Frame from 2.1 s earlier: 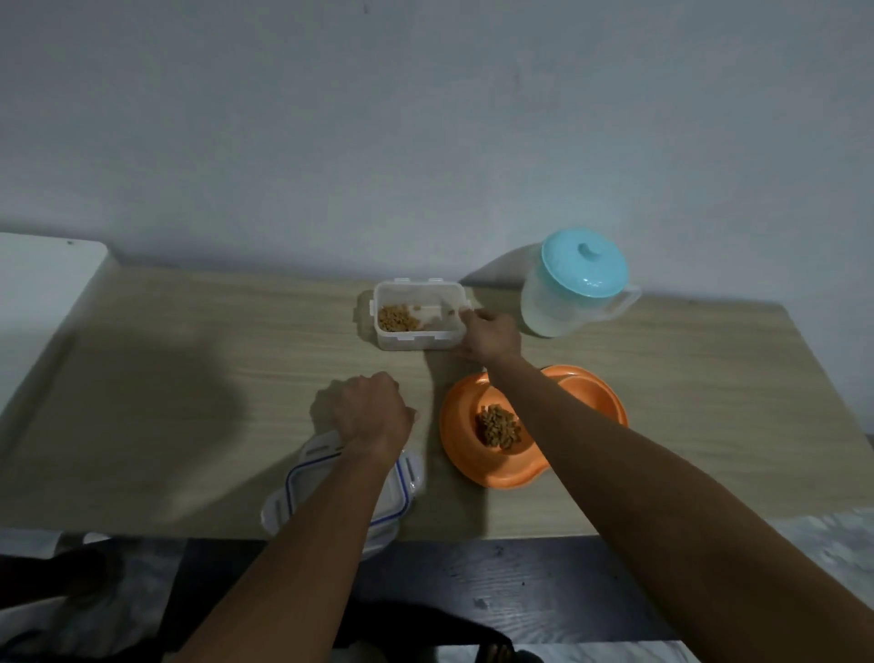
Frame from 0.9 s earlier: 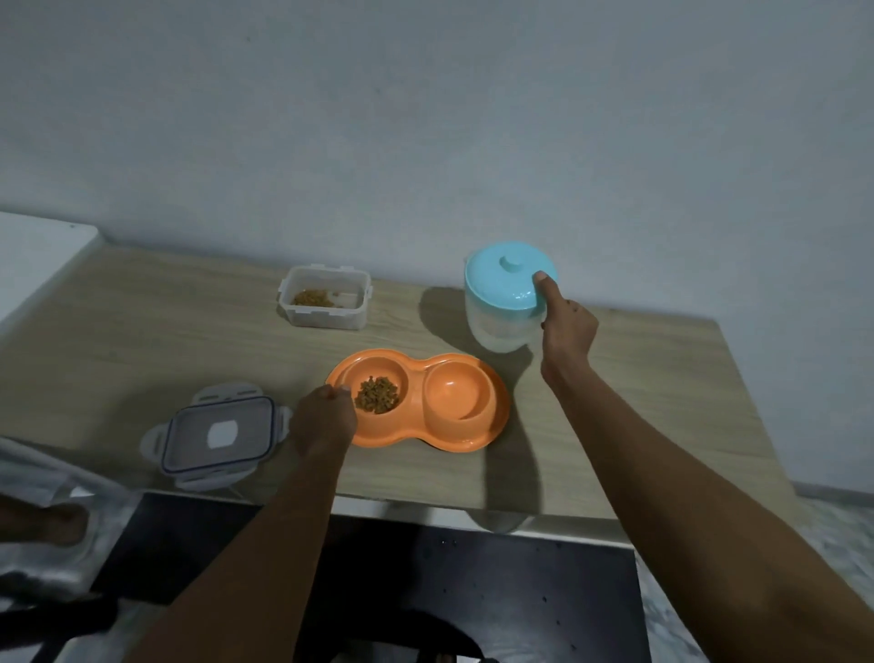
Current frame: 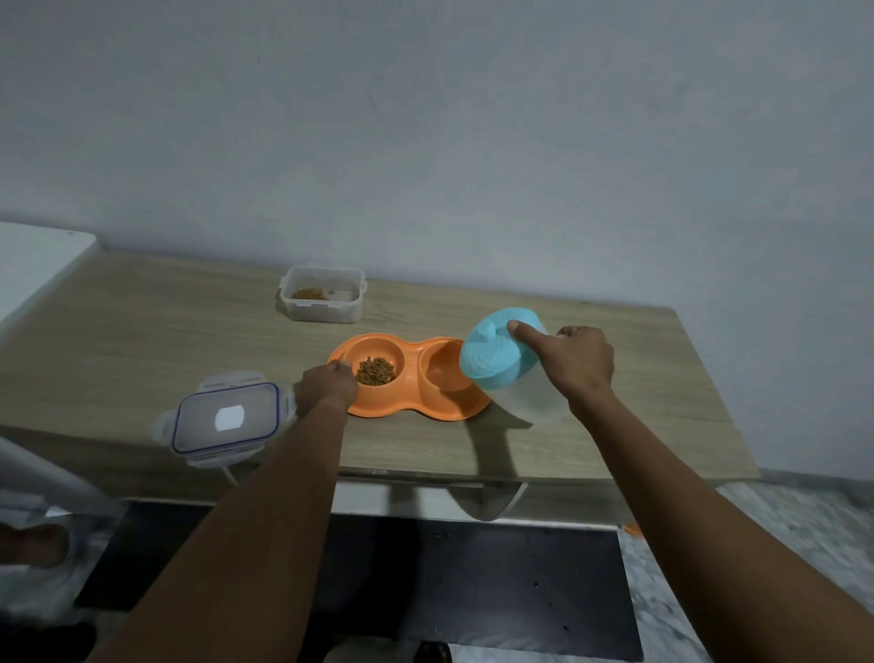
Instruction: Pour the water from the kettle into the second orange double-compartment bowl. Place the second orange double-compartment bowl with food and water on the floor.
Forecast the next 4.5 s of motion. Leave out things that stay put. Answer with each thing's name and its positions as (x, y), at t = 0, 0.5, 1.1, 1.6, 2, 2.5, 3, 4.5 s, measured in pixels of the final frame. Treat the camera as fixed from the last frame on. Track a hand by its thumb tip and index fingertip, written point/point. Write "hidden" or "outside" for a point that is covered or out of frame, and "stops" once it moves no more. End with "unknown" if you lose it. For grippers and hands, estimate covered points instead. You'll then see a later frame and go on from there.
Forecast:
clear pitcher with blue lid: (516, 365) (515, 363) (517, 362) (522, 361) (522, 362) (501, 309) (439, 273) (438, 284)
left hand: (346, 362)/(340, 377) (346, 361)/(342, 376) (346, 361)/(343, 370) (346, 361)/(343, 375) (348, 363)/(339, 378) (346, 363)/(344, 371) (347, 363)/(337, 362) (345, 353)/(337, 354)
right hand: (512, 318)/(544, 346) (500, 315)/(547, 324) (503, 314)/(550, 325) (510, 310)/(557, 319) (517, 311)/(556, 326) (524, 272)/(566, 311) (461, 242)/(468, 275) (481, 371)/(503, 372)

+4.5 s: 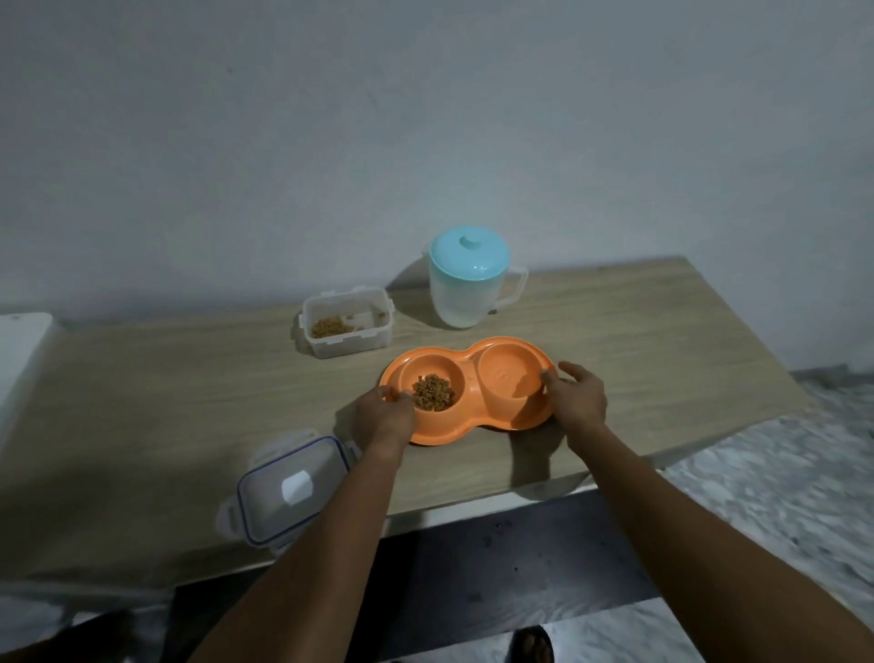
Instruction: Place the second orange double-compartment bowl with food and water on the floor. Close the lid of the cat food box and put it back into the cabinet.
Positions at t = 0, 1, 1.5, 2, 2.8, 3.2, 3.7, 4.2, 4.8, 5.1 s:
orange double-compartment pet bowl: (470, 390) (857, 381) outside outside (787, 417) (721, 439) stops
left hand: (404, 386)/(390, 387) (815, 377)/(782, 381) outside outside (764, 419)/(752, 413) (699, 444)/(691, 439) (691, 439)/(681, 437) (772, 416)/(752, 406) outside (815, 367)/(787, 344)
right hand: (545, 370)/(562, 363) outside outside outside (820, 419)/(819, 416) (751, 438)/(749, 437) (742, 434)/(740, 436) (812, 411)/(806, 414) outside outside/(855, 262)

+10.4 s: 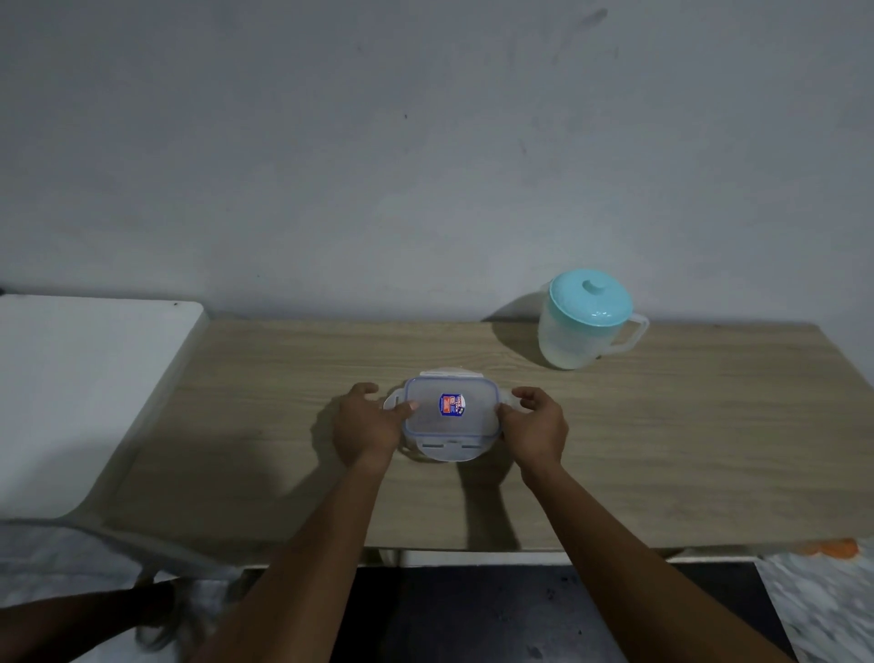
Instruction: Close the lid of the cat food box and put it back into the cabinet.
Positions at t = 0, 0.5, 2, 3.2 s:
clear clip lid with blue seal: (452, 409) (451, 409) (449, 404) (455, 578)
clear plastic cat food box: (452, 422) (451, 424) (448, 423) (456, 592)
left hand: (419, 402)/(381, 393) (415, 402)/(405, 420) (421, 412)/(415, 415) (421, 611)/(414, 588)
right hand: (500, 406)/(512, 394) (495, 404)/(497, 405) (471, 419)/(473, 407) (489, 599)/(493, 584)

